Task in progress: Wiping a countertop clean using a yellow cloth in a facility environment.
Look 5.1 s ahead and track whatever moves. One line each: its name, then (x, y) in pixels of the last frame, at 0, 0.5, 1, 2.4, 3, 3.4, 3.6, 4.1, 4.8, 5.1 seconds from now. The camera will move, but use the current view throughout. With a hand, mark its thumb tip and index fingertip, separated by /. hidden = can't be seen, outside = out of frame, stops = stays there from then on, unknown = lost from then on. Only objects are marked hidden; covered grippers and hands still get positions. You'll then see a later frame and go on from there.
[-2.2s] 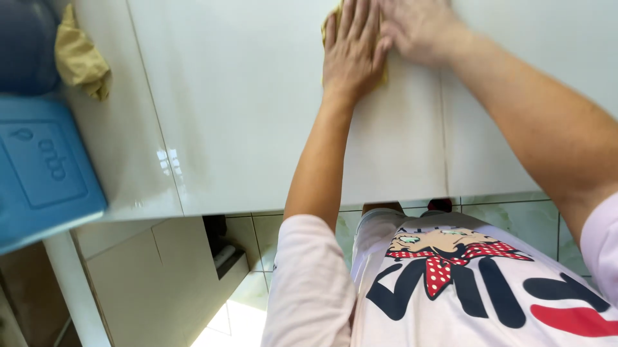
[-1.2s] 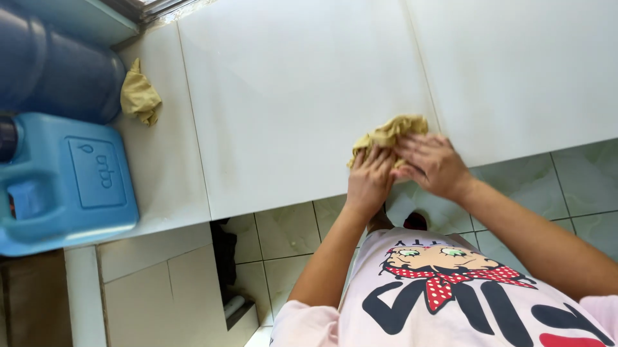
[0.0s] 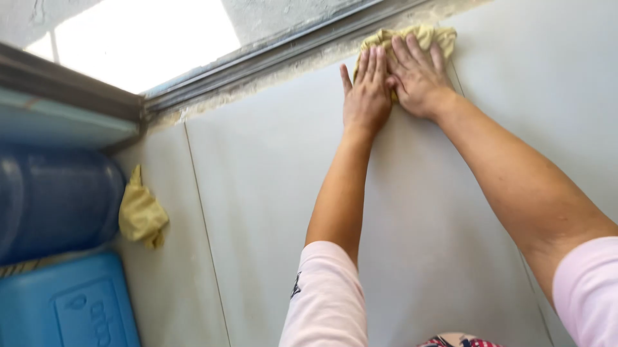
yellow cloth: (406, 53) (406, 68) (401, 245) (348, 107) (354, 216) (352, 227) (338, 167) (324, 77) (331, 186) (329, 246)
left hand: (392, 77)/(380, 49) (394, 98)/(383, 73) (380, 286)/(375, 263) (332, 81)/(329, 69) (337, 237)/(331, 214) (336, 240)/(327, 218) (326, 171)/(317, 149) (307, 72)/(301, 50) (315, 208)/(309, 186) (314, 272)/(308, 250)
right hand: (392, 80)/(385, 51) (393, 99)/(386, 71) (386, 287)/(381, 256) unknown

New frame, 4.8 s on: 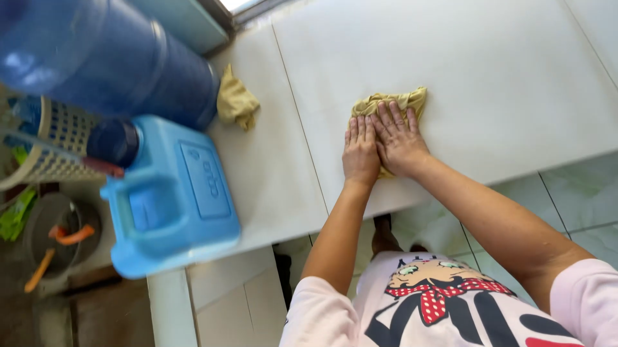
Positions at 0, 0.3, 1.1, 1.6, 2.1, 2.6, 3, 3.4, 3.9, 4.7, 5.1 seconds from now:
yellow cloth: (388, 116) (386, 171) (333, 92) (350, 37) (361, 153) (362, 178) (324, 89) (310, 71) (346, 151) (467, 156) (304, 215)
left hand: (371, 140)/(366, 118) (370, 200)/(364, 178) (317, 60)/(322, 59) (330, 46)/(327, 29) (347, 182)/(344, 160) (349, 197)/(340, 177) (311, 95)/(305, 76) (297, 65)/(289, 47) (339, 179)/(333, 158) (438, 193)/(435, 162) (294, 252)/(291, 231)
right hand: (376, 143)/(374, 114) (373, 207)/(370, 175) unknown

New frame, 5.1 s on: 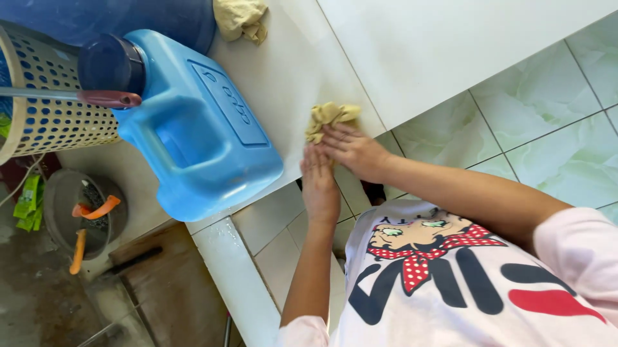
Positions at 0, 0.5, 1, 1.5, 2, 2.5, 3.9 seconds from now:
yellow cloth: (331, 123) (342, 117) (525, 2) (388, 101) (322, 131) (517, 66) (481, 102)
left hand: (328, 170)/(320, 146) (366, 149)/(350, 129) (520, 47)/(515, 19) (394, 143)/(378, 125) (337, 162)/(317, 154) (535, 96)/(517, 86) (514, 107)/(490, 111)
right hand: (341, 156)/(321, 143) (373, 137)/(356, 126) (535, 54)/(527, 19) (403, 145)/(385, 122) (343, 158)/(320, 150) (558, 85)/(532, 84) (522, 113)/(504, 123)

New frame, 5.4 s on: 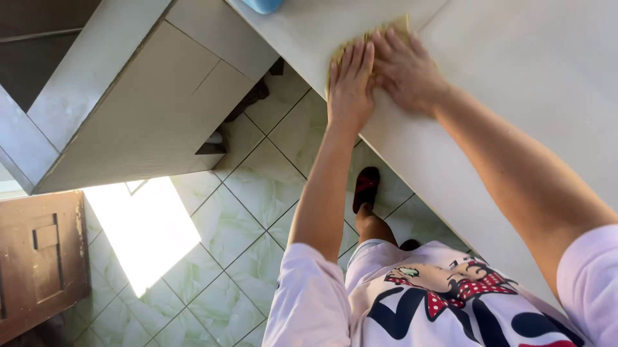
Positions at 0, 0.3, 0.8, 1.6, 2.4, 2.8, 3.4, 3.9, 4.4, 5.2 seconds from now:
yellow cloth: (372, 53) (341, 5) (403, 85) (418, 48) (425, 39) (447, 132) outside outside (491, 17) (500, 204)
left hand: (369, 78)/(368, 42) (353, 16)/outside (410, 130)/(416, 103) (410, 57)/(411, 32) (431, 77)/(424, 49) (458, 179)/(447, 143) (471, 5)/outside outside (490, 52)/(490, 22) (524, 150)/(491, 131)
right hand: (377, 80)/(366, 52) (361, 26)/(357, 4) (426, 131)/(416, 112) (416, 82)/(416, 49) (442, 93)/(435, 71) (469, 188)/(462, 159) (477, 29)/outside outside (497, 81)/(500, 46) (534, 199)/(548, 165)

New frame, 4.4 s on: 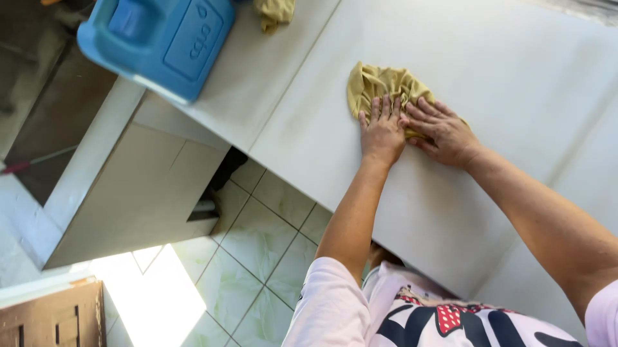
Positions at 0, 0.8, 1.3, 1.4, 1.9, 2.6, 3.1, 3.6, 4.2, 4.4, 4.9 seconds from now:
yellow cloth: (391, 96) (433, 246) (421, 199) (419, 160) (431, 60) (450, 54) (447, 164) (447, 203) (485, 116) (520, 64) (529, 52)
left hand: (404, 118)/(399, 97) (425, 198)/(403, 185) (415, 210)/(405, 181) (413, 169)/(403, 140) (429, 61)/(425, 33) (443, 58)/(441, 36) (435, 173)/(433, 145) (438, 210)/(439, 181) (484, 112)/(496, 81) (518, 57)/(535, 23) (527, 44)/(541, 15)
right hand: (410, 141)/(402, 116) (460, 237)/(465, 205) (419, 211)/(410, 186) (416, 173)/(409, 147) (431, 59)/(428, 39) (447, 59)/(447, 35) (437, 179)/(438, 150) (443, 220)/(446, 191) (487, 121)/(499, 88) (520, 65)/(536, 32) (529, 52)/(545, 22)

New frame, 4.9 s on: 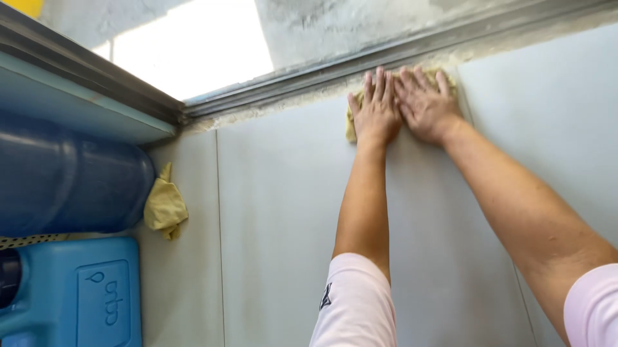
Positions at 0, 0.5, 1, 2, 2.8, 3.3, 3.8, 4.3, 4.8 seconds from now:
yellow cloth: (401, 101) (437, 216) (475, 289) (490, 257) (474, 190) (464, 152) (479, 229) (505, 308) (469, 231)
left hand: (395, 97)/(387, 71) (432, 224)/(425, 193) (449, 299)/(464, 283) (478, 260)/(466, 226) unknown
right hand: (400, 103)/(395, 77) (439, 237)/(436, 208) (503, 301)/(487, 294) (478, 253)/(478, 218) unknown

